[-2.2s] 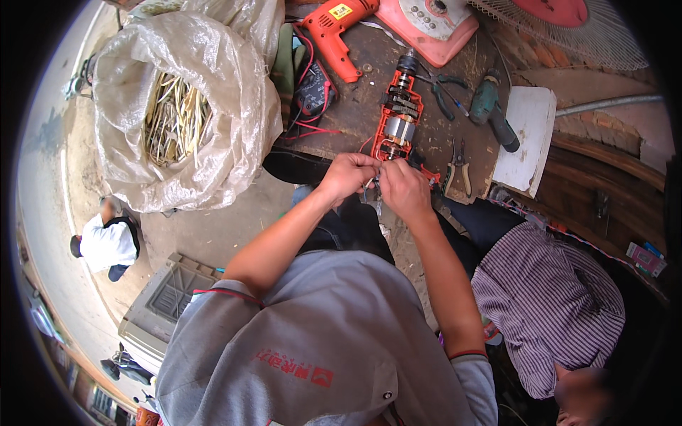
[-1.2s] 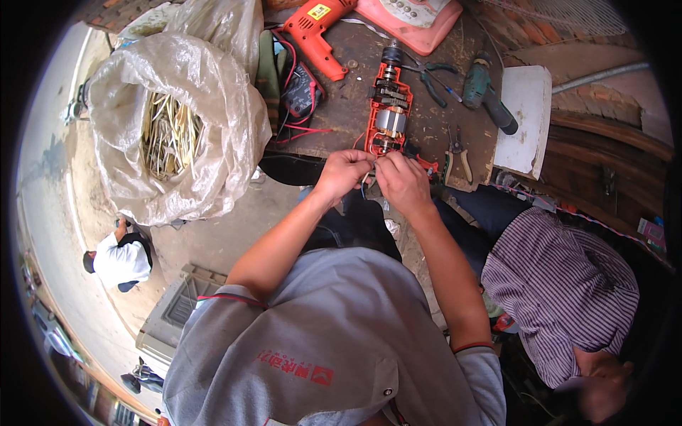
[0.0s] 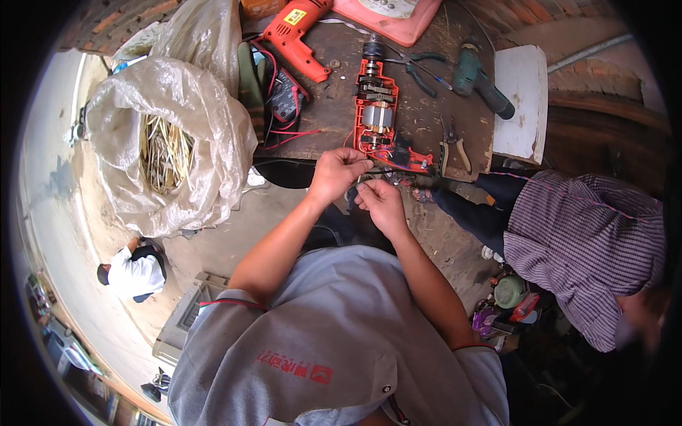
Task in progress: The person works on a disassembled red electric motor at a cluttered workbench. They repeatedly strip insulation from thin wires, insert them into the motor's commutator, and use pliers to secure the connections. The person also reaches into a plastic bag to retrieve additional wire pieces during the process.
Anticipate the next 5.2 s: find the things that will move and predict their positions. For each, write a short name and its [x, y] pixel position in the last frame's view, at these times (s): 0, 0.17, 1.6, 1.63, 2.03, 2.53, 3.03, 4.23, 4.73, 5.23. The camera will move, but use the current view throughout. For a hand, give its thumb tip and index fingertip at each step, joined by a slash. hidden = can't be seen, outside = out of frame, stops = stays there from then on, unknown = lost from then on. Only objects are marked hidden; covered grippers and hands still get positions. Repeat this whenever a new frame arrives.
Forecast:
short white insulating sleeve: [359, 178] [358, 176] [358, 172] [358, 173] [361, 172] [357, 168] [357, 168] [354, 168] [353, 165] [353, 163]
thin dark electrical lead wire: [375, 173] [376, 173] [377, 173] [377, 173] [380, 173] [377, 173] [377, 173] [353, 184] stops
left hand: [368, 164]/[366, 159] [368, 157]/[366, 161] [355, 150]/[356, 157] [356, 150]/[357, 158] [355, 160]/[366, 168] [357, 166]/[362, 168] [362, 158]/[363, 163] [347, 159]/[353, 163] [349, 166]/[352, 172] [349, 164]/[353, 169]

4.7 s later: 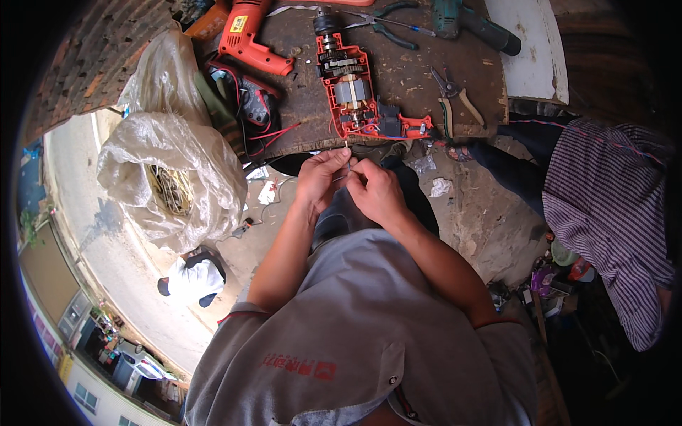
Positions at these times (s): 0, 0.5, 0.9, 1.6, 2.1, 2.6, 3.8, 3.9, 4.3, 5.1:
short white insulating sleeve: [346, 147] [345, 145] [346, 142] [357, 137] [357, 136] [352, 135] [358, 133] [358, 133] [356, 132] [377, 142]
thin dark electrical lead wire: [348, 167] [347, 166] [347, 163] [372, 144] [369, 141] [361, 139] hidden hidden hidden [380, 145]
left hand: [343, 149]/[349, 154] [344, 147]/[349, 151] [340, 140]/[347, 144] [349, 142]/[340, 133] [353, 141]/[338, 133] [347, 138]/[339, 125] [354, 127]/[346, 121] [353, 129]/[347, 122] [346, 128]/[347, 125] [366, 152]/[369, 138]
right hand: [350, 176]/[355, 175] [348, 175]/[351, 169] [348, 175]/[352, 172] [384, 148]/[387, 145] [370, 144]/[373, 138] [362, 137]/[367, 137] [370, 139]/[376, 136] [370, 138]/[376, 137] [370, 137]/[376, 136] [380, 144]/[385, 140]

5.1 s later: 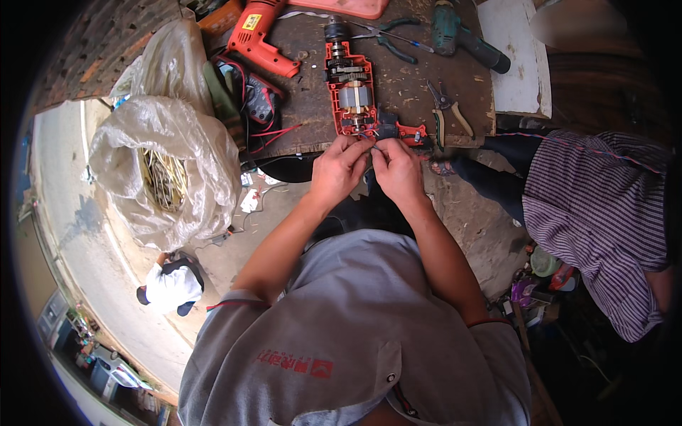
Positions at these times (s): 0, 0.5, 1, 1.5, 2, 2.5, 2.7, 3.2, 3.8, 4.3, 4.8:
cutting pliers with tan and green handles: [447, 108] [447, 108] [447, 108] [447, 108] [447, 108] [447, 108] [447, 108] [447, 108] [445, 115] [224, 204] [216, 196]
short white insulating sleeve: [373, 148] [361, 145] [359, 142] [359, 140] [365, 143] [374, 144] [370, 145] [276, 182] [185, 228] [189, 206] [194, 184]
left hand: [362, 156]/[366, 143] [359, 150]/[356, 143] [357, 148]/[355, 141] [356, 148]/[354, 143] [362, 148]/[360, 141] [369, 146]/[366, 139] [369, 154]/[367, 142] [309, 196]/[304, 185] [191, 214]/[191, 211] [200, 187]/[199, 185] [191, 186]/[196, 187]
right hand: [375, 150]/[380, 146] [373, 137]/[377, 131] [365, 135]/[371, 136] [369, 137]/[372, 131] [376, 141]/[377, 137] [384, 147]/[386, 141] [390, 153]/[392, 147] [438, 127]/[463, 109] [444, 128]/[445, 94] [244, 206]/[220, 193] [225, 196]/[216, 192]

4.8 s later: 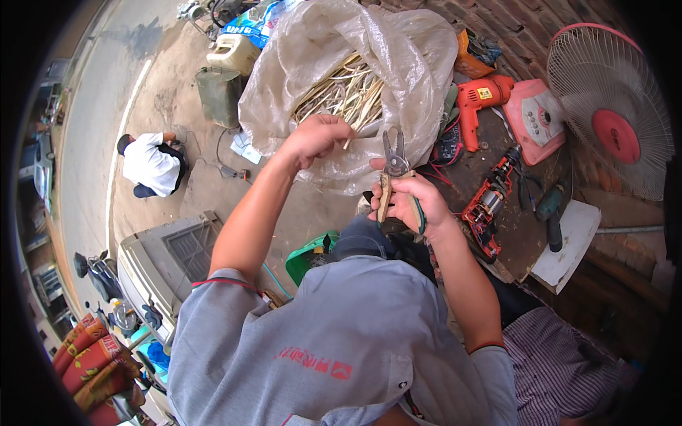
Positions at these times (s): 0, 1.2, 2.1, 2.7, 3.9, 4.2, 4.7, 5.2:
cutting pliers with tan and green handles: [397, 176] [356, 162] [356, 160] [363, 161] [357, 163] [356, 160] [349, 165] [347, 154]
short white insulating sleeve: [351, 135] [341, 148] [327, 149] [339, 148] [337, 149] [338, 145] [334, 152] [333, 143]
left hand: [347, 134]/[347, 138] [336, 150]/[339, 152] [323, 143]/[323, 150] [335, 146]/[336, 152] [331, 146]/[332, 149] [333, 145]/[333, 149] [333, 154]/[331, 158] [331, 143]/[329, 148]
right hand: [395, 181]/[372, 164] [350, 169]/[347, 167] [331, 168]/[329, 168] [344, 170]/[340, 167] [338, 174]/[341, 170] [338, 173]/[337, 173] [340, 186]/[343, 180] [341, 170]/[350, 155]

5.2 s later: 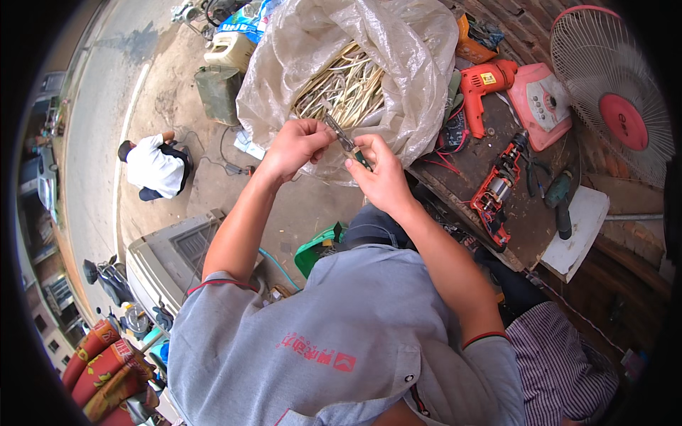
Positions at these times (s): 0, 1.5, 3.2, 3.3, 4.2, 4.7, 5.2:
cutting pliers with tan and green handles: [351, 147] [359, 153] [538, 235] stops
short white insulating sleeve: [336, 135] [346, 140] [480, 257] [480, 258] [483, 258] [473, 251] [482, 219]
left hand: [334, 136]/[332, 141] [342, 141]/[342, 144] [480, 253]/[482, 248] [480, 255]/[483, 250] [482, 257]/[486, 252] [471, 244]/[472, 241] [479, 213]/[484, 210]
right hand: [346, 162]/[355, 147] [353, 173]/[349, 167] [477, 263]/[476, 254] [479, 264]/[477, 256] [480, 261]/[483, 259] [473, 253]/[480, 247] [480, 233]/[482, 232]

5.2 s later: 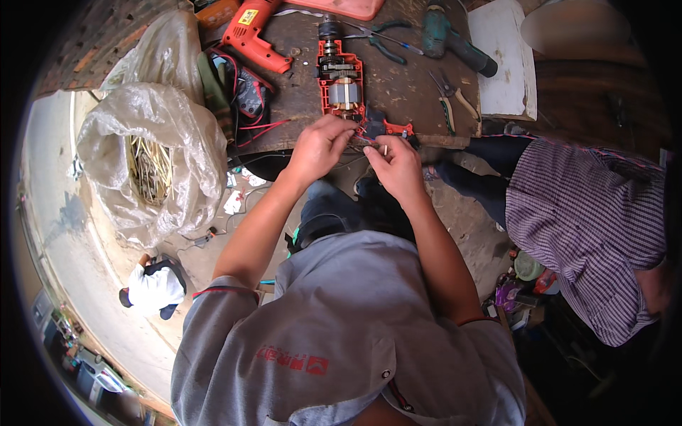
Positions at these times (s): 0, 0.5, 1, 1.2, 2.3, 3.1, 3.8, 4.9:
short white insulating sleeve: [358, 135] [367, 136] [366, 132] [369, 137] [370, 136] [395, 137] [384, 137] [373, 136]
left hand: [349, 133]/[353, 125] [358, 139]/[360, 134] stops
right hand: [374, 148]/[377, 145] [370, 139]/[374, 134] [367, 135]/[369, 132] [370, 140]/[374, 138] [378, 135]/[384, 139] [393, 141]/[391, 138] [386, 141]/[388, 136] [380, 137]/[379, 135]

